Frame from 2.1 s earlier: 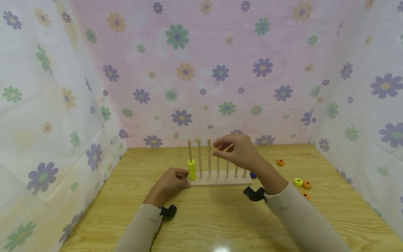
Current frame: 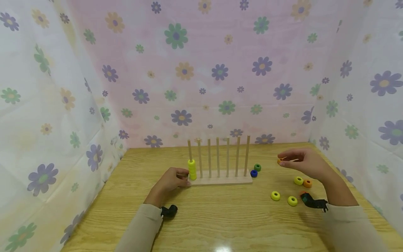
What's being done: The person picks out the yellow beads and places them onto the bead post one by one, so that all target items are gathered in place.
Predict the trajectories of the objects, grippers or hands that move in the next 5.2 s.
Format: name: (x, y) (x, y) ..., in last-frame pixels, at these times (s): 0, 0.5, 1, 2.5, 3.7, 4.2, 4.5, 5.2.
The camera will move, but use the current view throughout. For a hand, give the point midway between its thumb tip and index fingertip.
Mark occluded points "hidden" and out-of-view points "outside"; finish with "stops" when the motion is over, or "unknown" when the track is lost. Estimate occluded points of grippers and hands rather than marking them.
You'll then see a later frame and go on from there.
yellow bead: (298, 181) (298, 181) (298, 181) (297, 179) (295, 173) (291, 168) (288, 166) (278, 157)
right hand: (284, 160) (298, 167) (302, 176) (301, 179) (298, 174) (294, 168) (291, 166) (281, 158)

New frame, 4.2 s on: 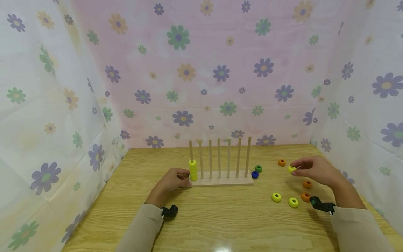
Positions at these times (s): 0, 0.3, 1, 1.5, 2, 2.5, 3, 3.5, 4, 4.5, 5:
yellow bead: (292, 169) (289, 167) (279, 158) (268, 152) (256, 149) (246, 145) (236, 144) (227, 142) (216, 140) (208, 140) (201, 140)
right hand: (295, 170) (292, 167) (282, 159) (271, 154) (259, 150) (250, 147) (241, 146) (231, 144) (220, 142) (212, 142) (205, 142)

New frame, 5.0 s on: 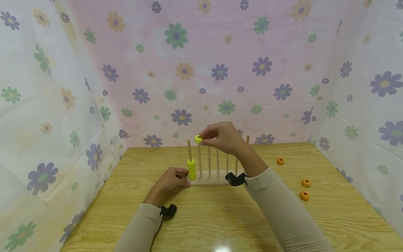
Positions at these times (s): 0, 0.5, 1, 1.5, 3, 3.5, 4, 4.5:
yellow bead: (199, 139) (194, 140) (191, 139) (190, 138) (188, 141) (190, 158) stops
right hand: (203, 142) (199, 143) (195, 142) (194, 140) stops

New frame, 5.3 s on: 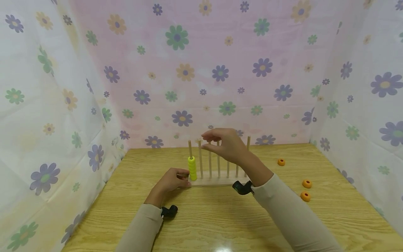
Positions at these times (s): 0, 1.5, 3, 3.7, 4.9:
right hand: (205, 143) (228, 158) (255, 175) (265, 184) (290, 197)

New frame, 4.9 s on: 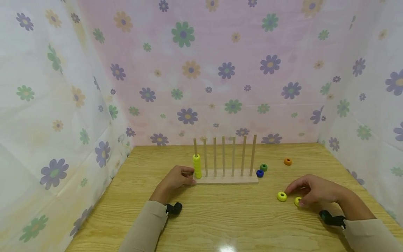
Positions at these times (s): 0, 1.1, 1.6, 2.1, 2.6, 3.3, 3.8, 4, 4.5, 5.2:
yellow bead: (281, 197) (280, 196) (278, 194) (276, 185) (274, 178) (264, 167) (255, 162) (252, 160) (245, 154) (238, 149)
yellow bead: (298, 201) (288, 196) stops
right hand: (297, 198) (286, 196) (284, 195) (281, 186) (278, 179) (267, 169) (259, 164) (256, 162) (249, 157) (242, 152)

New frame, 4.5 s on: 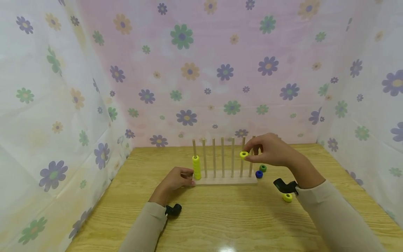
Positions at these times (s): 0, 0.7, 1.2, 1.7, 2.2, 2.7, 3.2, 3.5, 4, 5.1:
yellow bead: (244, 155) (236, 150) (230, 145) (222, 141) (214, 140) (207, 141) (202, 139) (200, 139) (196, 139) (193, 138)
right hand: (248, 158) (241, 152) (234, 147) (226, 143) (218, 143) (211, 142) (206, 141) (204, 141) (201, 140) (197, 139)

